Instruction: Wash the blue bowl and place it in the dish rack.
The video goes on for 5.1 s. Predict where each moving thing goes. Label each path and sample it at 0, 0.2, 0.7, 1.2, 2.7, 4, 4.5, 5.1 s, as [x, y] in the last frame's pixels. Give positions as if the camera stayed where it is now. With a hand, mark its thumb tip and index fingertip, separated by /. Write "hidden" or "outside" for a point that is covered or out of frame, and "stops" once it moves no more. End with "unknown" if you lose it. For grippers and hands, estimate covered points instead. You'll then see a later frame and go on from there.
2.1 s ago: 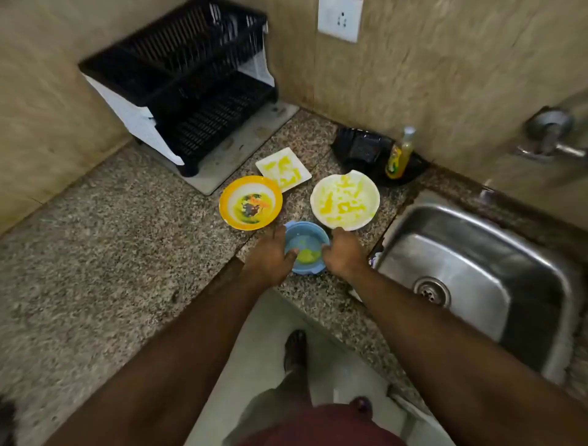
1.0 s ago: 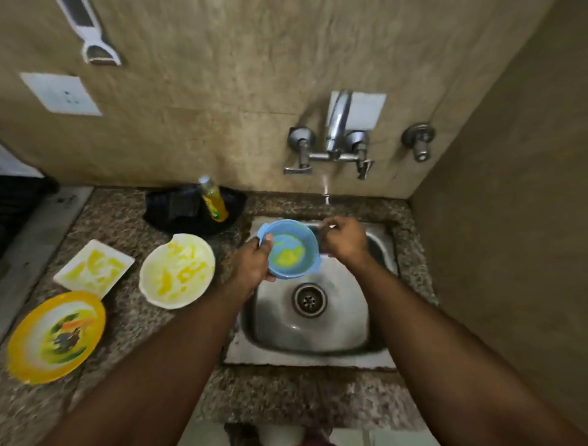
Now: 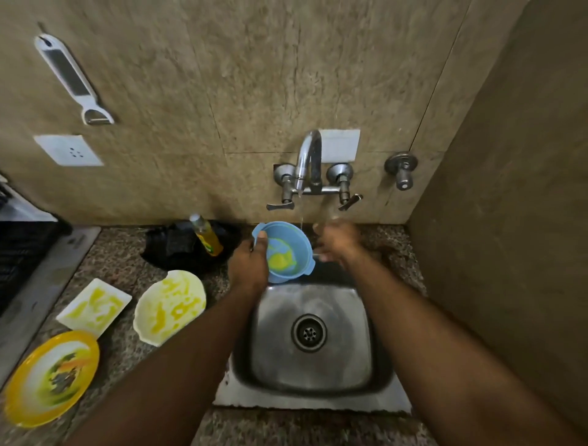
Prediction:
blue plastic bowl: [284, 251] [283, 252] [291, 252] [288, 241] [302, 264] [318, 262] [315, 254] [312, 256]
left hand: [261, 229]/[265, 245] [261, 230]/[263, 240] [274, 234]/[272, 245] [275, 232]/[276, 233] [286, 236]/[291, 244] [312, 239]/[317, 244] [309, 238]/[309, 236] [309, 237]/[305, 239]
right hand: [314, 229]/[317, 235] [300, 245]/[297, 252] [301, 227]/[308, 239] [308, 215]/[310, 227] [302, 233]/[321, 246] [326, 233]/[326, 236] [329, 228]/[328, 226] [332, 232]/[329, 232]

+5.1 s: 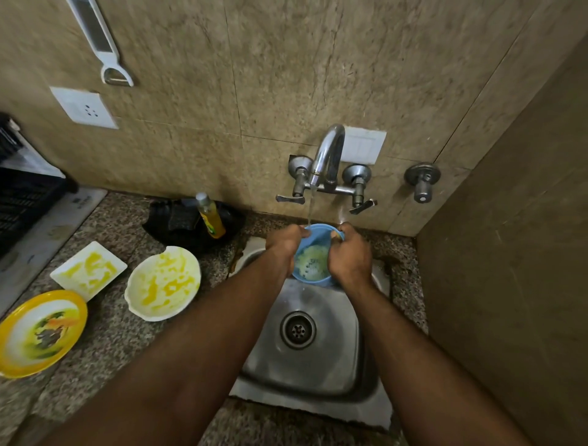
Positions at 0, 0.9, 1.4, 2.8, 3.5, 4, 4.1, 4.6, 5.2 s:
blue plastic bowl: [314, 255] [317, 254] [316, 250] [312, 265] [310, 242] [289, 247] [291, 238] [290, 245] [290, 257]
left hand: [314, 234]/[310, 236] [319, 233]/[316, 232] [312, 229]/[310, 229] [319, 218]/[310, 234] [293, 219]/[303, 223] [287, 218]/[290, 226] [286, 224]/[287, 220] [275, 250]/[280, 241] [276, 240]/[278, 243]
right hand: [338, 233]/[335, 233] [321, 227]/[319, 228] [331, 224]/[329, 227] [324, 236]/[329, 245] [332, 239]/[342, 230] [312, 266]/[307, 257] [309, 260]/[307, 253] [304, 270]/[302, 253] [293, 287]/[313, 275]

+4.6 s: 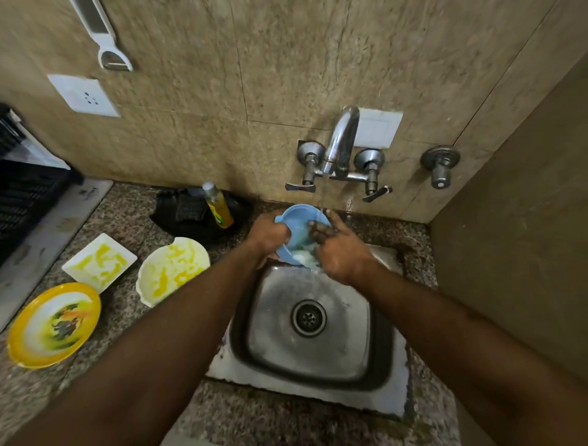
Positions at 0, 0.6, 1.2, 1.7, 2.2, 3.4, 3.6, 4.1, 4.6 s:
blue plastic bowl: [301, 235] [302, 248] [301, 246] [299, 250] [299, 240] [298, 250] [298, 244] [298, 245] [301, 260]
left hand: [287, 241]/[291, 232] [287, 231]/[289, 234] [284, 254]/[284, 243] [279, 242]/[287, 232] [283, 251]/[288, 233] [286, 228]/[278, 230] [289, 257]/[288, 233] [282, 237]/[288, 229] [281, 248]/[287, 247]
right hand: [316, 261]/[314, 244] [306, 279]/[326, 266] [312, 278]/[315, 262] [316, 268]/[320, 272] [309, 270]/[321, 255] [302, 277]/[306, 275] [303, 271]/[306, 271] [318, 270]/[314, 259] [322, 260]/[322, 239]

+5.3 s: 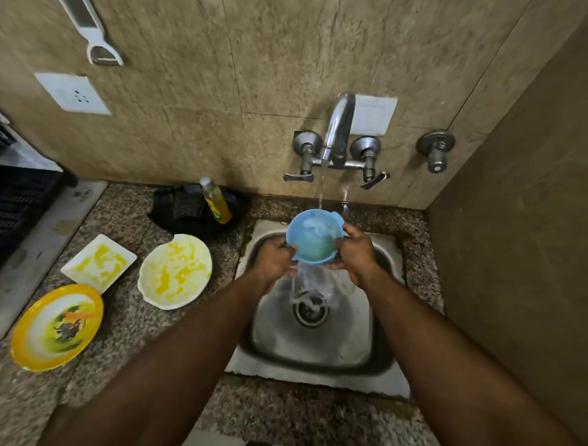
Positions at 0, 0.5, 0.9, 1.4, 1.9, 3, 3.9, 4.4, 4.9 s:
blue plastic bowl: [315, 236] [322, 232] [310, 233] [301, 232] [301, 217] [305, 218] [308, 233] [303, 217] [307, 222]
left hand: [294, 245]/[299, 244] [307, 247]/[313, 244] [305, 231]/[303, 230] [291, 209]/[292, 218] [294, 225]/[287, 206] [290, 226]/[282, 213] [294, 247]/[297, 228] [303, 241]/[289, 218] [296, 224]/[295, 218]
right hand: [336, 247]/[337, 224] [340, 252]/[332, 214] [328, 240]/[334, 221] [313, 283]/[290, 266] [310, 252]/[304, 244] [320, 259]/[317, 253] [331, 244]/[326, 235] [314, 250]/[316, 244] [326, 250]/[315, 219]

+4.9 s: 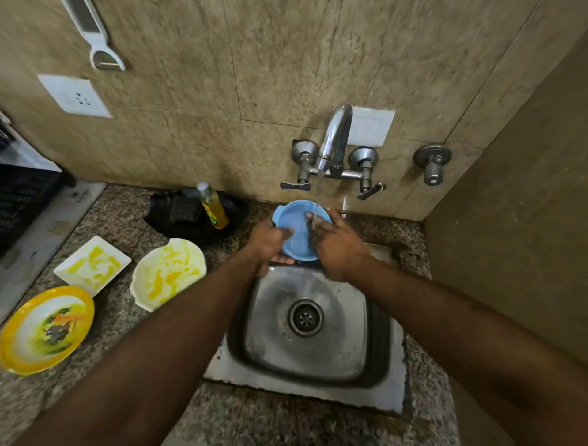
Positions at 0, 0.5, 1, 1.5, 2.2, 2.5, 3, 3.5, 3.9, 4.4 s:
blue plastic bowl: [302, 231] [302, 242] [306, 246] [312, 249] [298, 252] [302, 254] [294, 248] [313, 251] [307, 265] [305, 242]
left hand: [291, 232]/[290, 226] [278, 223]/[291, 237] [283, 229]/[294, 237] [288, 236]/[298, 238] [282, 232]/[287, 239] [290, 230]/[289, 232] [279, 223]/[279, 238] [288, 250]/[295, 249] [294, 237]/[300, 245] [294, 220]/[301, 228]
right hand: [320, 259]/[310, 228] [293, 281]/[279, 245] [298, 284]/[300, 247] [302, 278]/[305, 257] [323, 266]/[311, 247] [321, 275]/[316, 267] [313, 277]/[308, 275] [331, 273]/[319, 268] [329, 268]/[321, 247] [312, 230]/[332, 221]

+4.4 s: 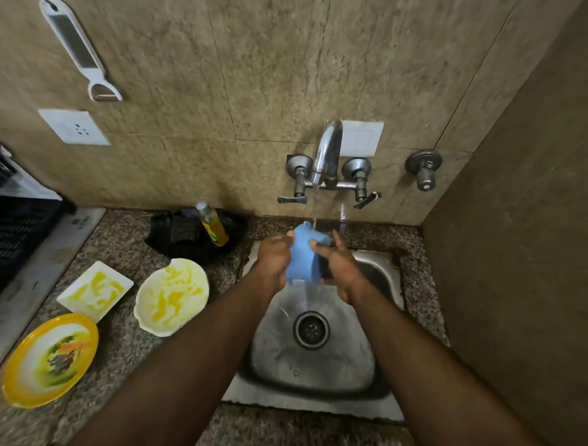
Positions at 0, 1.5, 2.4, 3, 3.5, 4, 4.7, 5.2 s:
left hand: [293, 233]/[301, 241] [294, 212]/[317, 229] [295, 214]/[313, 230] [290, 220]/[317, 229] [301, 218]/[317, 231] [299, 210]/[316, 229] [304, 223]/[320, 235] [310, 218]/[314, 239]
right hand: [311, 242]/[331, 231] [312, 217]/[309, 228] [302, 223]/[300, 227] [309, 231]/[308, 229] [312, 220]/[311, 232] [318, 217]/[315, 232] [313, 219]/[310, 231] [313, 225]/[312, 236]

